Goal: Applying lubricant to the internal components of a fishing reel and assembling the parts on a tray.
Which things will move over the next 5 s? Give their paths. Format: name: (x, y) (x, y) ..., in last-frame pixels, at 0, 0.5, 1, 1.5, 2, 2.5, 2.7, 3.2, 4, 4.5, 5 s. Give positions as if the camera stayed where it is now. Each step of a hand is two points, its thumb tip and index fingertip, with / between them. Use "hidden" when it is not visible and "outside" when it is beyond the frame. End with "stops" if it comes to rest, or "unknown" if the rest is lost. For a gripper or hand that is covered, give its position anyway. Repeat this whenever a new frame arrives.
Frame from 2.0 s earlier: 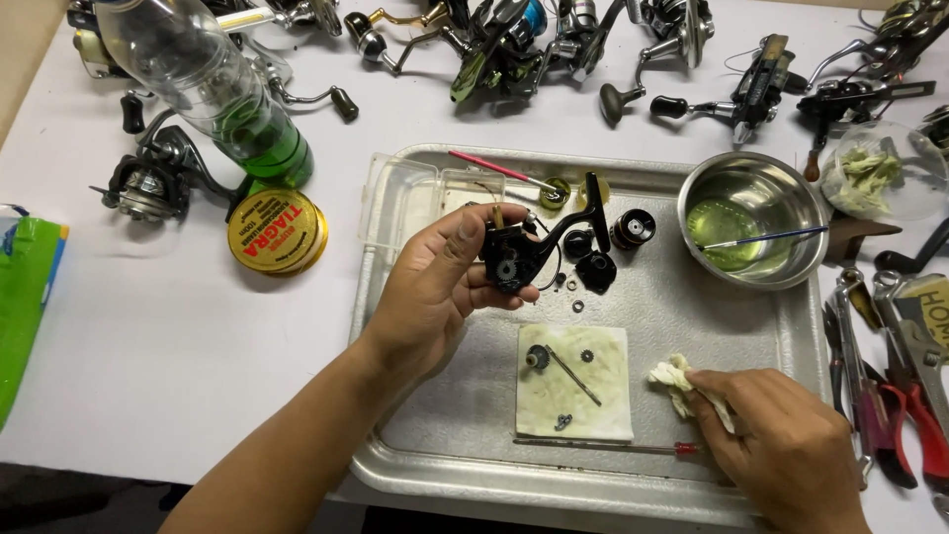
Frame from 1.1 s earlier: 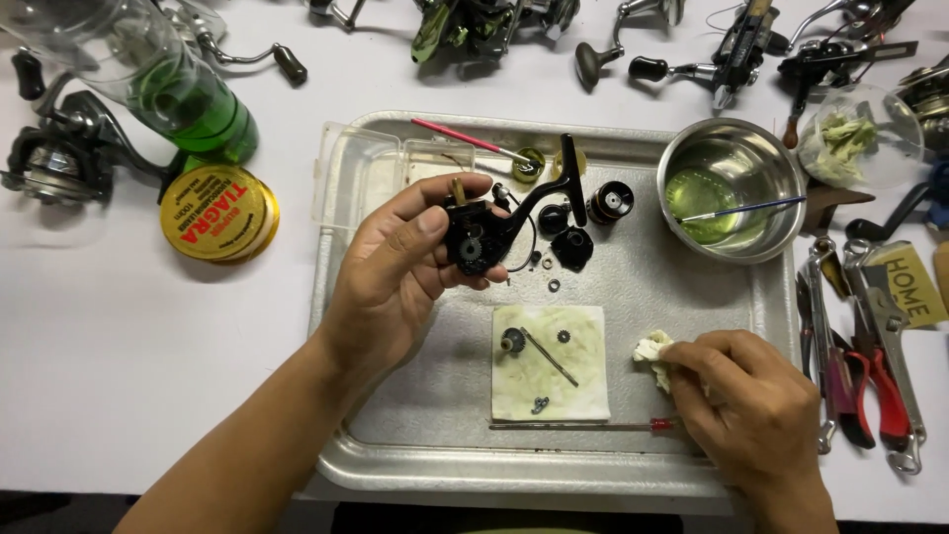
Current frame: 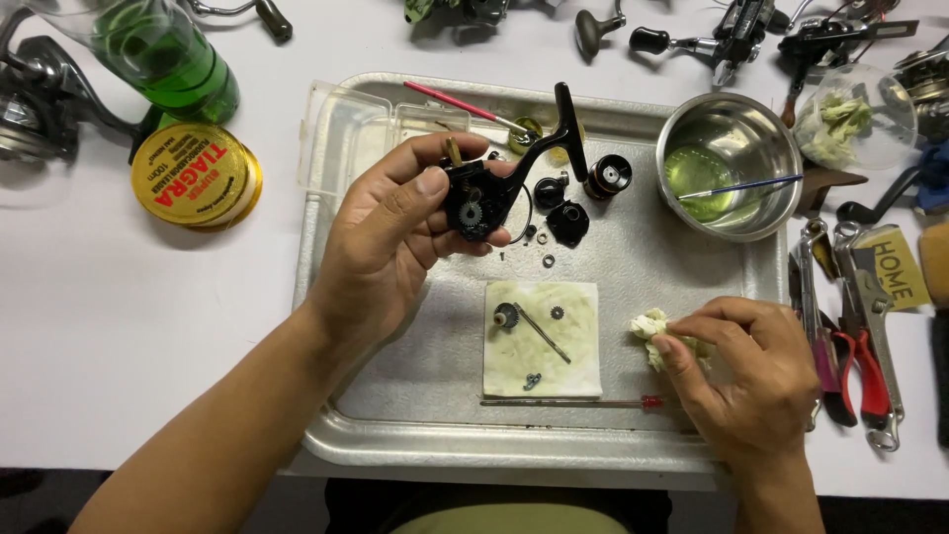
black fishing reel body: (485, 194) (487, 196) (489, 197) (490, 197) (493, 204) (444, 352) (449, 360) (457, 346) (461, 354) (467, 348) (473, 347)
crumpled white tissue: (654, 332) (655, 332) (655, 332) (655, 331) (662, 336) (663, 347) (664, 351) (665, 362) (658, 336) (655, 326) (663, 330)
stained square paper pad: (541, 340) (541, 340) (541, 340) (541, 340) (541, 340) (542, 341) (543, 342) (569, 328) stops
left hand: (445, 180)/(479, 152) (450, 185)/(480, 154) (454, 190)/(480, 157) (457, 193)/(476, 157) (460, 212)/(470, 170) (442, 398)/(424, 337) (451, 409)/(445, 352) (454, 399)/(445, 339) (461, 409)/(449, 348) (467, 398)/(458, 341) (473, 397)/(461, 339)
right hand: (659, 336)/(676, 327) (656, 337)/(674, 328) (657, 336)/(672, 328) (657, 338)/(671, 331) (679, 327)/(688, 321) (577, 298)/(599, 288) (581, 294)/(604, 293) (612, 287)/(637, 284) (655, 316)/(672, 316) (647, 329)/(662, 325) (627, 338)/(631, 336)

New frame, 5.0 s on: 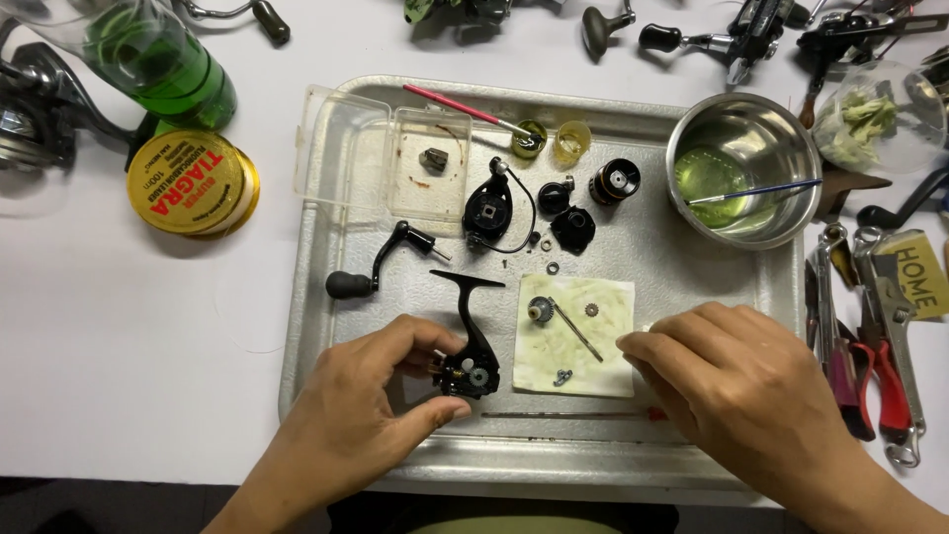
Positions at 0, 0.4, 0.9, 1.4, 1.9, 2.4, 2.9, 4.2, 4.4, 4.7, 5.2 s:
black fishing reel body: (472, 359) (484, 361) (481, 354) (477, 350) (478, 351) (482, 303) stops
crumpled white tissue: (672, 344) (684, 348) (703, 354) stops
small grey metal slider: (562, 377) (562, 377) hidden hidden hidden (588, 495) (596, 482) (535, 392) stops
red-handled paintbrush: (467, 110) (467, 110) (467, 110) (467, 110) (467, 110) (467, 110) (467, 110) (460, 77) (513, 24) (576, 67) (552, 98)
left hand: (471, 410)/(459, 351) (482, 411)/(473, 353) (478, 401)/(470, 346) (475, 393)/(469, 347) (477, 393)/(468, 341) (574, 505)/(590, 478) (597, 501)/(582, 471) (532, 403)/(523, 390) (532, 400)/(524, 380) (537, 397)/(544, 368) (533, 395)/(537, 370)
right hand: (631, 350)/(635, 348) (577, 371)/(583, 366) (569, 373)/(580, 373) (617, 389)/(597, 375) (625, 396)/(601, 384) (598, 496)/(628, 503) (606, 482)/(620, 491) (482, 100)/(464, 63) (520, 44)/(500, 32) (567, 91)/(581, 85) (538, 116)/(546, 109)

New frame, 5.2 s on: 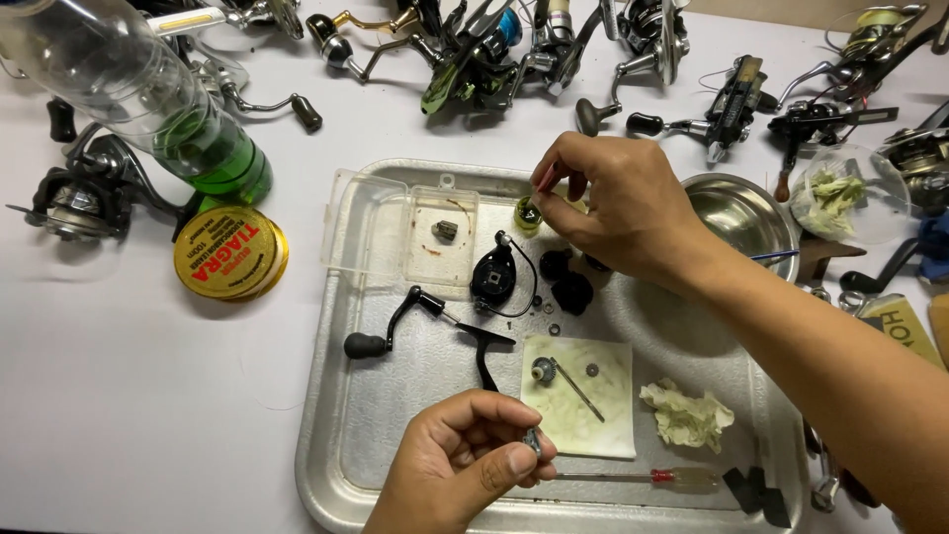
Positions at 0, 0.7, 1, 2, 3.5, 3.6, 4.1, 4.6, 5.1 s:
small grey metal slider: (532, 441) (521, 422) (524, 422) (550, 444) (553, 442) (554, 440) (552, 443) (539, 432) (534, 427)
red-handled paintbrush: (546, 179) (615, 179) (774, 350) (714, 470) (724, 490) (731, 498) (745, 478) (632, 230) (560, 185)
left hand: (531, 451)/(536, 426) (517, 431)/(510, 410) (518, 432)/(512, 417) (545, 448)/(537, 434) (542, 443)/(554, 424) (544, 444)/(553, 422) (541, 443)/(551, 423) (530, 435)/(539, 414) (524, 429)/(533, 410)
right hand: (534, 194)/(540, 188) (589, 189)/(598, 181) (761, 346)/(786, 323) (680, 468)/(696, 452) (673, 481)/(689, 462) (679, 490)/(697, 475) (705, 478)/(713, 447) (624, 232)/(623, 225) (551, 195)/(553, 188)

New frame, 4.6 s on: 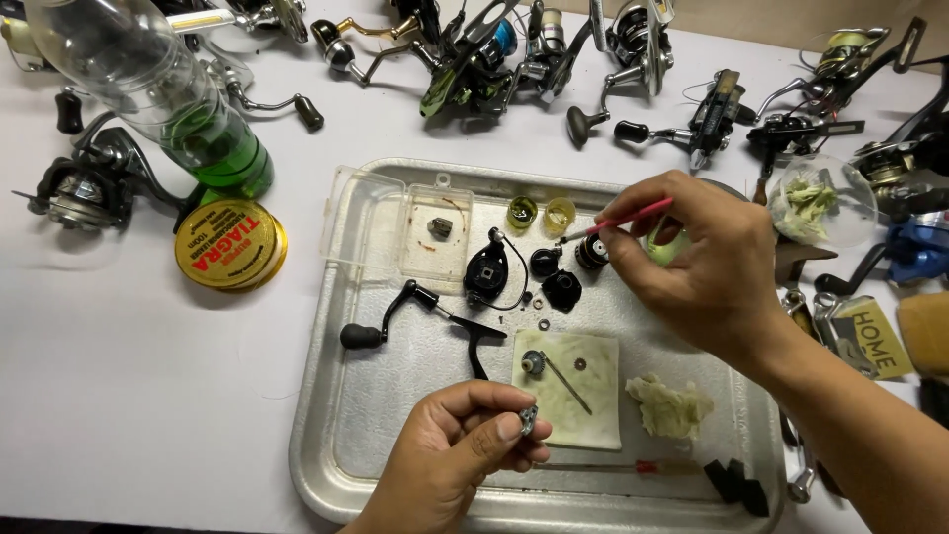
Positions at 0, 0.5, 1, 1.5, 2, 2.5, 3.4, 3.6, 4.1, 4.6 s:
small grey metal slider: (528, 420) (523, 414) (516, 404) (523, 402) (537, 412) (539, 412) (540, 414) (539, 413) (544, 423) (547, 431)
red-handled paintbrush: (615, 223) (551, 183) (564, 181) (709, 393) (665, 424) (673, 439) (666, 442) (671, 454) (661, 456) (669, 444)
left hand: (519, 422)/(527, 403) (513, 415)/(522, 399) (504, 406)/(515, 389) (510, 407)/(523, 388) (525, 412)/(539, 397) (527, 412)/(539, 397) (531, 416)/(541, 402) (531, 416)/(539, 402) (536, 423)/(544, 412) (535, 430)/(545, 421)
right hand: (609, 227)/(608, 220) (542, 193)/(544, 187) (556, 184)/(558, 182) (678, 410)/(697, 385) (632, 431)/(648, 416) (630, 432)/(650, 431) (629, 434)/(640, 435) (624, 453)/(634, 450) (616, 455)/(623, 455) (627, 441)/(639, 438)

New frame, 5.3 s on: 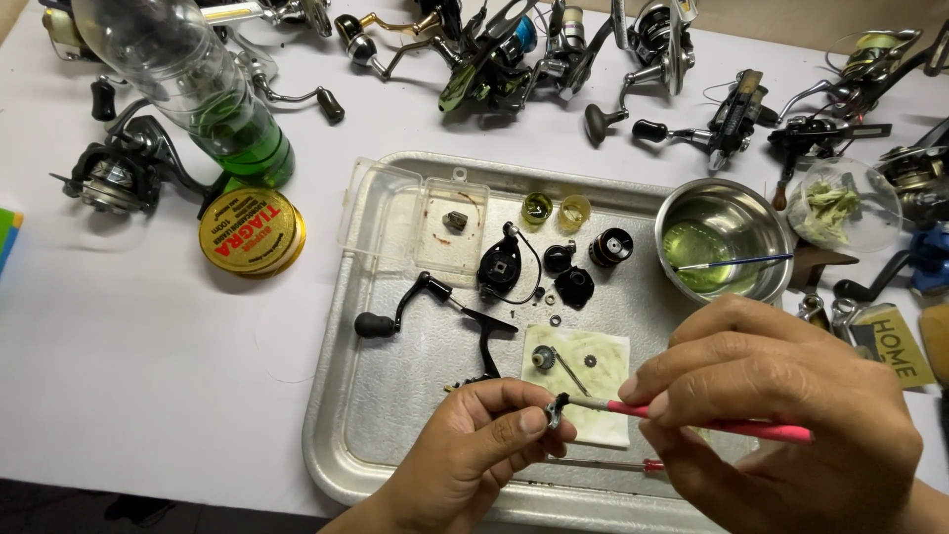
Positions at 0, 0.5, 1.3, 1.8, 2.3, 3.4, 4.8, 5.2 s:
small grey metal slider: (553, 415) (552, 413) (513, 443) (464, 417) (451, 399) hidden (647, 419) (644, 427)
red-handled paintbrush: (685, 418) (702, 413) (538, 115) (469, 170) (468, 176) (485, 186) stops
left hand: (541, 416)/(549, 402) (541, 408)/(552, 399) (500, 440)/(514, 426) (447, 419)/(464, 409) (439, 399)/(452, 389) (532, 427)/(519, 396) (463, 425)/(477, 369) (472, 433)/(480, 356)
right hand: (633, 421)/(658, 412) (652, 404)/(676, 398) (551, 148)/(514, 94) (484, 187)/(464, 141) (489, 186)/(486, 176) (534, 425)/(532, 406) (638, 425)/(650, 413) (635, 433)/(647, 421)

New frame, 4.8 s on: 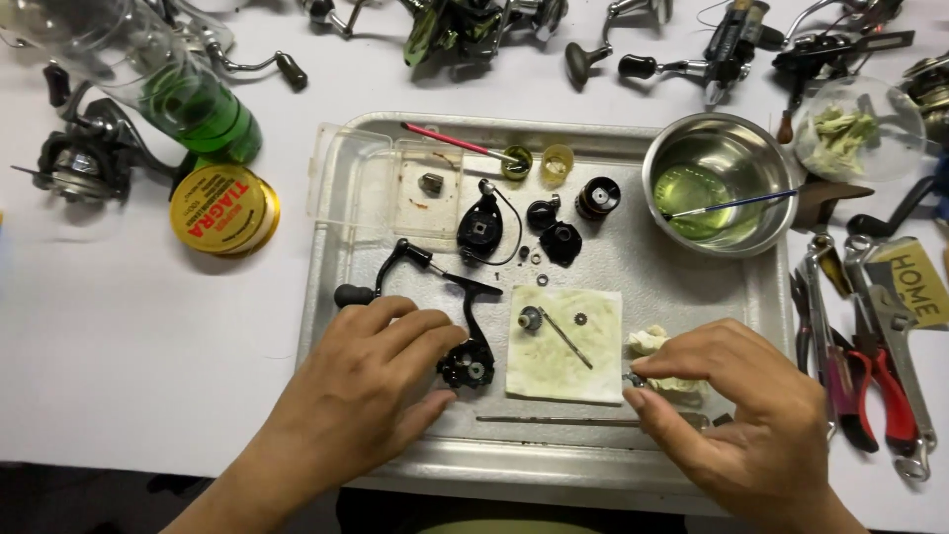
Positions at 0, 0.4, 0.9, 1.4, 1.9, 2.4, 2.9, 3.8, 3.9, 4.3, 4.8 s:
black fishing reel body: (469, 350) (469, 350) (469, 350) (469, 350) (469, 350) (469, 350) (469, 350) (527, 410) (529, 410) (540, 412) (541, 412)
small grey metal slider: (635, 380) (634, 388) (641, 394) (814, 372) (886, 391) (868, 390) (784, 399) (560, 411) (559, 412) (563, 416) (560, 419)
left hand: (451, 395)/(461, 338) (464, 402)/(465, 324) (460, 410)/(470, 307) (636, 381)/(637, 383) (699, 363)/(687, 388) (554, 268)/(522, 315) (475, 312)/(440, 333) (479, 367)/(460, 410) (487, 370)/(465, 412) (496, 371)/(474, 414) (504, 371)/(481, 414)
right hand: (625, 386)/(639, 373) (624, 394)/(637, 381) (629, 404)/(644, 385) (802, 373)/(827, 364) (874, 394)/(910, 388) (859, 391)/(877, 375) (779, 403)/(797, 380) (557, 422)/(566, 408) (555, 423)/(564, 409) (564, 426)/(569, 405) (557, 430)/(572, 415)

